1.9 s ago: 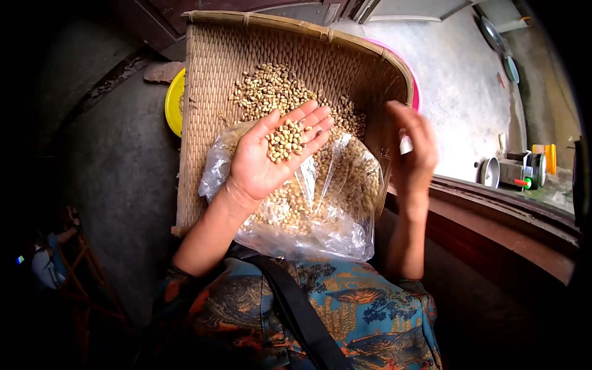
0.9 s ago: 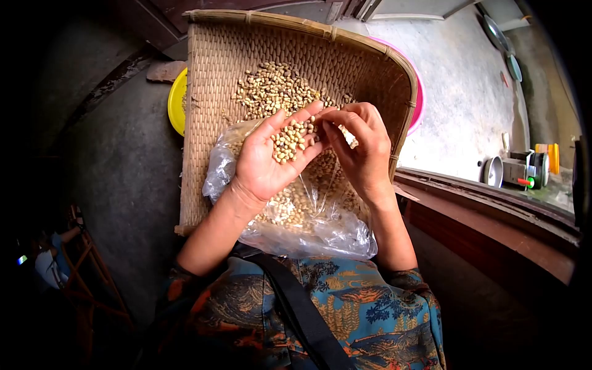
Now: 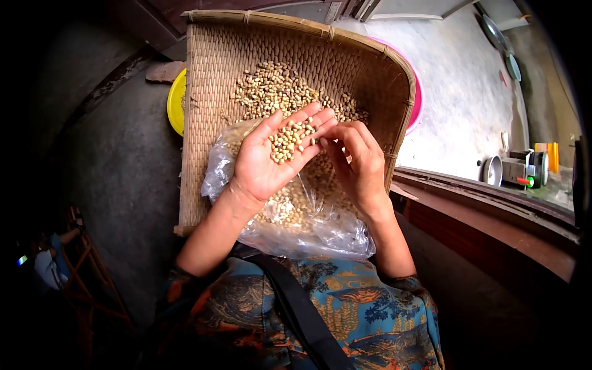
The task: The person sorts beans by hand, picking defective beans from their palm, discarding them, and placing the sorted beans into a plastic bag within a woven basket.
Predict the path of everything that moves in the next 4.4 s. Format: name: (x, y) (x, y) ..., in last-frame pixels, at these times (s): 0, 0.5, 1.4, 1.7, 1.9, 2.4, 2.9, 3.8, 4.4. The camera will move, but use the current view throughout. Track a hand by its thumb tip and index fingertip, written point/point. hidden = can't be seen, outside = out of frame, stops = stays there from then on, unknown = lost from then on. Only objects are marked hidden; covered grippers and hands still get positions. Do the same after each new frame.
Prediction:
right hand: (325, 144)/(330, 134) (306, 151)/(305, 139) (419, 105)/(423, 98) (339, 125)/(338, 113) (315, 142)/(310, 120) (319, 131)/(316, 122) (336, 121)/(338, 114) (336, 139)/(335, 120) (311, 157)/(318, 111)

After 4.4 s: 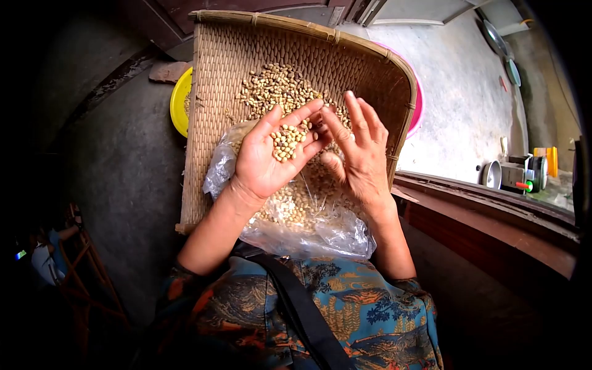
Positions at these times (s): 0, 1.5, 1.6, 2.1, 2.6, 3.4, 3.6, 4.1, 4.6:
handful of pale beans: (288, 142) (288, 144) (287, 146) (287, 145) (288, 146) (280, 143) (281, 141) (280, 139) (276, 141)
left hand: (278, 104)/(320, 104) (275, 104)/(320, 104) (277, 106)/(319, 104) (278, 105)/(321, 105) (281, 112)/(303, 115) (267, 109)/(291, 110) (273, 104)/(312, 102) (269, 100)/(313, 99) (259, 101)/(308, 99)
right hand: (316, 156)/(324, 111) (311, 142)/(308, 121) (310, 143)/(306, 121) (306, 142)/(302, 127) (308, 130)/(307, 130) (391, 100)/(319, 92) (447, 105)/(402, 75) (350, 137)/(351, 112) (312, 153)/(323, 106)

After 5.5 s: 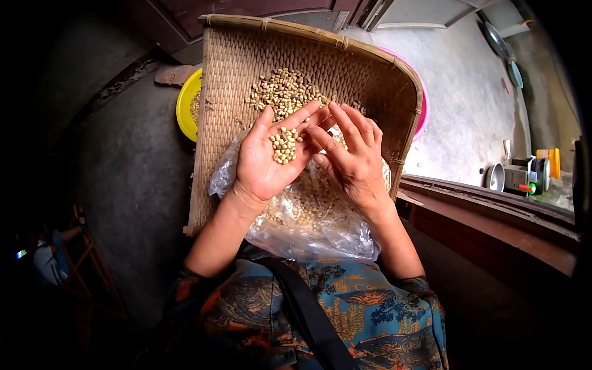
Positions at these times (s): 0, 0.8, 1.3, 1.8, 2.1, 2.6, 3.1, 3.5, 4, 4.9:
handful of pale beans: (285, 145) (289, 149) (292, 150) (292, 151) (291, 149) (292, 148) (292, 155) (290, 152) (293, 152) (294, 156)
left hand: (267, 106)/(316, 106) (275, 110)/(322, 112) (277, 111)/(328, 114) (277, 110)/(327, 112) (277, 107)/(328, 112) (273, 107)/(326, 107) (279, 114)/(321, 112) (277, 108)/(324, 108) (280, 107)/(328, 108) (279, 112)/(323, 113)
right hand: (315, 155)/(314, 125) (316, 145)/(311, 132) (330, 139)/(333, 131) (325, 147)/(323, 137) (399, 110)/(403, 104) (331, 146)/(326, 130) (309, 145)/(311, 135) (427, 100)/(433, 93) (348, 140)/(348, 122) (317, 139)/(312, 128)

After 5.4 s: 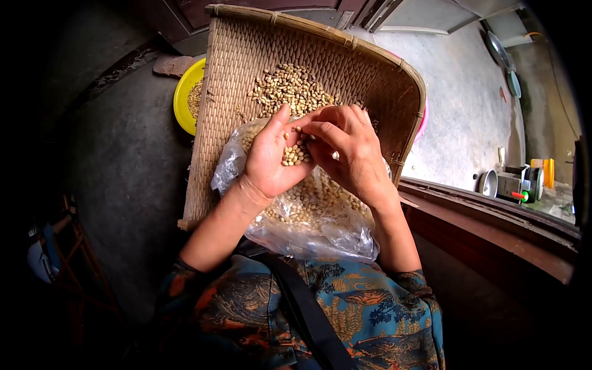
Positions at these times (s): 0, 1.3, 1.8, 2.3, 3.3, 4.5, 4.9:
handful of pale beans: (296, 152) (297, 155) (296, 155) (299, 154) (261, 144) (276, 143) (295, 149)
left hand: (283, 106)/(327, 111) (283, 107)/(322, 116) (284, 107)/(320, 111) (292, 105)/(338, 111) (256, 108)/(287, 102) (266, 98)/(309, 96) (283, 97)/(334, 101)
right hand: (319, 145)/(315, 130) (316, 140)/(316, 125) (309, 138)/(306, 127) (364, 125)/(367, 114) (353, 111)/(354, 109) (434, 108)/(441, 100) (342, 132)/(345, 121)

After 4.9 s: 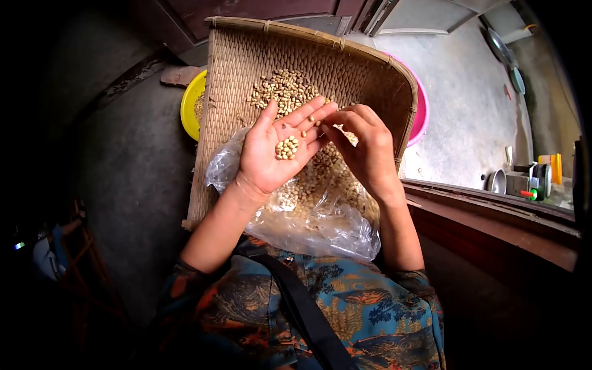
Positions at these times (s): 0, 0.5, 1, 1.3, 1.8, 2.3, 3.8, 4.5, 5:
handful of pale beans: (288, 147) (285, 149) (284, 156) (285, 154) (280, 144) (281, 143) (299, 134) (294, 141) (290, 137)
left hand: (274, 99)/(324, 100) (272, 102)/(320, 103) (282, 106)/(321, 108) (285, 112)/(310, 112) (275, 110)/(290, 107) (276, 107)/(309, 102) (275, 105)/(319, 108) (276, 111)/(313, 115) (272, 106)/(314, 106)
right hand: (333, 129)/(334, 118) (319, 134)/(316, 125) (294, 153)/(287, 135) (287, 148)/(281, 133) (338, 90)/(296, 95) (462, 110)/(436, 94) (330, 125)/(331, 111) (309, 138)/(310, 128) (356, 91)/(321, 99)

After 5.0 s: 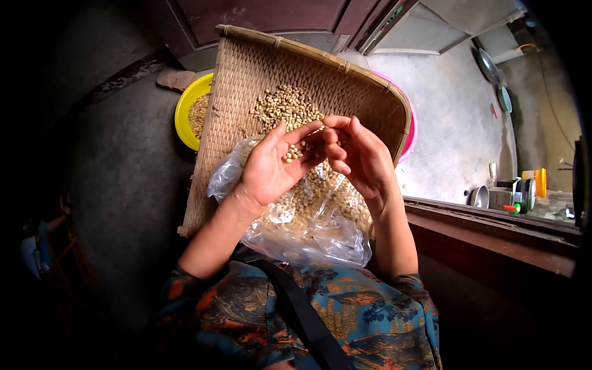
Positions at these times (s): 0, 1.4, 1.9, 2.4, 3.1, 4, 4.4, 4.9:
right hand: (361, 114)/(329, 120) (450, 132)/(447, 105) (447, 122)/(442, 95) (372, 121)/(373, 90) (309, 156)/(312, 146) (426, 125)/(435, 114) (309, 156)/(311, 150) (303, 169)/(299, 151)

